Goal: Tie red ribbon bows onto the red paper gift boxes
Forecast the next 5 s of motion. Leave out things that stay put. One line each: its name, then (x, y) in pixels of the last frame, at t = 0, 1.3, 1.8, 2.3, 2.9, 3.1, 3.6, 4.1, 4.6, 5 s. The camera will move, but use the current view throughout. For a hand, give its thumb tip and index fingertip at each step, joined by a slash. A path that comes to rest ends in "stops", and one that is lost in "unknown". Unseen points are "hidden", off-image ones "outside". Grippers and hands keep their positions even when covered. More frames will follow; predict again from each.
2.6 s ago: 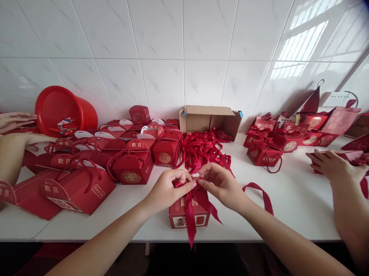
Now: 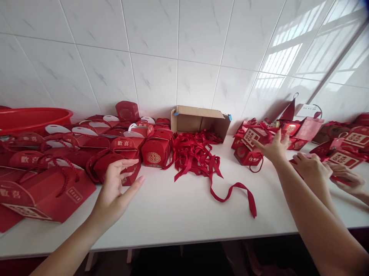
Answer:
red paper gift box with gold emblem: (157, 150) (177, 198) (178, 199) (179, 200) (178, 200) stops
red satin ribbon: (234, 186) (226, 208) (216, 203) (209, 197) (210, 194) (210, 194) (210, 194) (208, 211) (206, 194) (229, 169)
left hand: (143, 174)/(134, 162) (166, 208)/(177, 196) (174, 186)/(181, 182) (182, 185)/(186, 182) (178, 185)/(185, 179) (180, 184)/(186, 179) (181, 184)/(186, 179) (178, 176)/(182, 176) (172, 165)/(174, 161) (163, 181)/(160, 174)
right hand: (251, 140)/(274, 131) (259, 161)/(283, 176) (208, 177)/(201, 175) (206, 171)/(198, 168) (212, 179)/(205, 177) (212, 181)/(205, 179) (211, 182)/(204, 179) (203, 178)/(196, 168) (192, 156)/(192, 164) (251, 127)/(249, 140)

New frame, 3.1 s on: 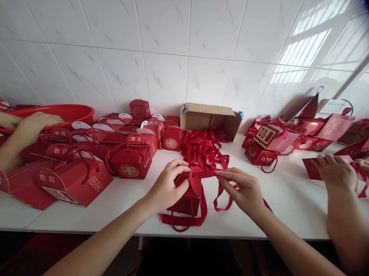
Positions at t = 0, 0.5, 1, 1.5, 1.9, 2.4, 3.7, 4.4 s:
red satin ribbon: (220, 189) (220, 190) (217, 205) (216, 188) (240, 165) (217, 197) (182, 173) (193, 175)
left hand: (189, 179)/(195, 175) (190, 179)/(195, 175) (187, 171)/(191, 172) (182, 160)/(184, 156) (173, 174)/(170, 169) (171, 172)/(167, 167) (154, 174)/(157, 174) (172, 174)/(164, 178)
right hand: (221, 178)/(215, 175) (220, 179)/(213, 176) (212, 174)/(206, 164) (202, 151)/(201, 160) (266, 122)/(264, 135) (187, 173)/(188, 181) (209, 166)/(206, 166) (221, 178)/(221, 181)

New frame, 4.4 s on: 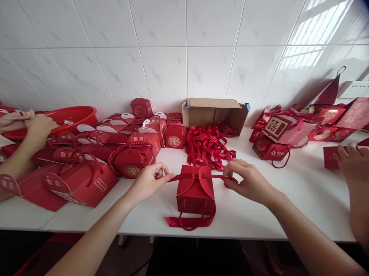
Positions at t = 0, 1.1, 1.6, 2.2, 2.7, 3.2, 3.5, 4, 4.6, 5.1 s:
red satin ribbon: (196, 176) (196, 170) (197, 178) (198, 168) (199, 171) (202, 169) (203, 170) (202, 170) (201, 164) (195, 133)
left hand: (175, 174)/(167, 178) (164, 169)/(164, 168) (166, 180)/(164, 180) (146, 156)/(143, 158) (157, 128)/(149, 125) (175, 106)/(170, 108) (171, 97)/(164, 100) (178, 89)/(171, 97) (197, 91)/(189, 99) (196, 121)/(193, 110)
right hand: (227, 176)/(227, 181) (228, 166)/(229, 164) (226, 177)/(233, 174) (246, 162)/(249, 155) (263, 114)/(254, 117) (252, 80)/(248, 96) (240, 92)/(235, 105) (236, 87)/(230, 103) (219, 96)/(218, 104) (212, 116)/(199, 119)

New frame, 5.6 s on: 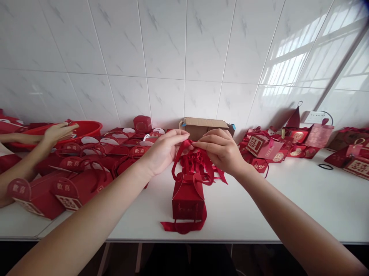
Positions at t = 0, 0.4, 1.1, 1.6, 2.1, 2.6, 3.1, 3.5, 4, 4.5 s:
red satin ribbon: (186, 147) (190, 175) (190, 185) (190, 184) (190, 186) (204, 174) (196, 179) (191, 178) (188, 183) (188, 177)
left hand: (189, 137)/(190, 136) (142, 162)/(151, 151) (182, 184)/(176, 181) (183, 184)/(177, 191) (178, 188)/(163, 191) (199, 186)/(194, 176) (190, 170)/(188, 165) (184, 178)/(176, 178) (178, 181)/(170, 188) (201, 160)/(200, 170)
right hand: (202, 146)/(191, 146) (241, 172)/(240, 173) (199, 184)/(205, 193) (204, 181)/(206, 192) (208, 185)/(215, 194) (214, 171)/(216, 179) (194, 178)/(193, 180) (193, 179)/(192, 183) (191, 178)/(191, 182) (187, 181)/(188, 188)

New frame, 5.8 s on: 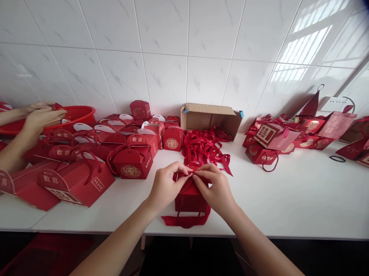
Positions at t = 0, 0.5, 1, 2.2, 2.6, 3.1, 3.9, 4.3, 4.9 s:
red paper gift box with gold emblem: (191, 194) (192, 196) (191, 199) (192, 199) (191, 198) (191, 198) (192, 199) (191, 199) (194, 201)
red satin ribbon: (192, 175) (192, 172) (194, 177) (194, 177) (193, 178) (195, 179) (197, 177) stops
left hand: (188, 174)/(187, 176) (192, 170)/(187, 167) (191, 176)/(190, 171) (189, 177)/(191, 173) (185, 168)/(186, 170) (190, 177)/(186, 189) (196, 173)/(185, 180) (196, 179)/(184, 181) (196, 179)/(178, 182)
right hand: (195, 176)/(190, 175) (193, 174)/(192, 184) (201, 177)/(196, 180) (203, 176)/(195, 178) (202, 187)/(187, 190) (203, 182)/(188, 191) (203, 171)/(201, 170) (204, 169)/(203, 167) (205, 168)/(207, 163)

